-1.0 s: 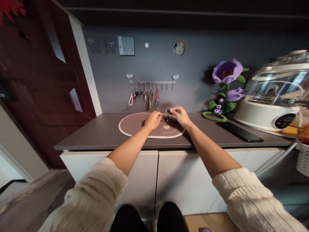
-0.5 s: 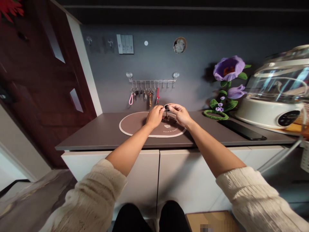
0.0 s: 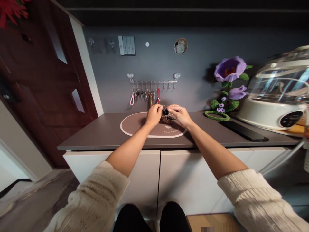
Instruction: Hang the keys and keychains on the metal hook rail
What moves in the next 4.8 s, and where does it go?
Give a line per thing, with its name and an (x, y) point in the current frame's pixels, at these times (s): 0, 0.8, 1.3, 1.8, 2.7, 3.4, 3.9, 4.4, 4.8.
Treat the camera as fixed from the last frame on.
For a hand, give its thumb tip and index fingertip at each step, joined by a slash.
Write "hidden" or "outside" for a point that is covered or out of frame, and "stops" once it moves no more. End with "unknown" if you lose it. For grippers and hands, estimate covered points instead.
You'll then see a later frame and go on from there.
large key bunch with black keys: (165, 113) (165, 114) (166, 115) (171, 105) (165, 96) stops
left hand: (162, 106)/(163, 109) (162, 106)/(164, 108) (163, 107)/(163, 109) (157, 108)/(158, 111) (155, 109)/(157, 112) (155, 109)/(157, 112) (156, 110)/(157, 113) (157, 111)/(159, 113) (159, 113)/(160, 114)
right hand: (169, 110)/(167, 109) (168, 110)/(167, 109) (169, 110)/(168, 110) (174, 97)/(174, 99) (167, 88)/(167, 89) (167, 91)/(166, 91) (167, 92)/(166, 92) (171, 102)/(169, 102) (173, 115)/(172, 116)

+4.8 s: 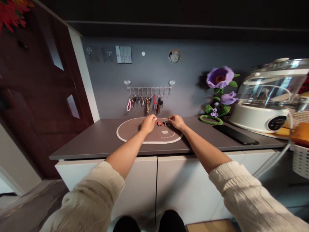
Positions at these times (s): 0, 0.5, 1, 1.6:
right hand: (169, 120)/(169, 121) (167, 123)/(168, 123) (167, 116)/(168, 117) (168, 111)/(170, 113)

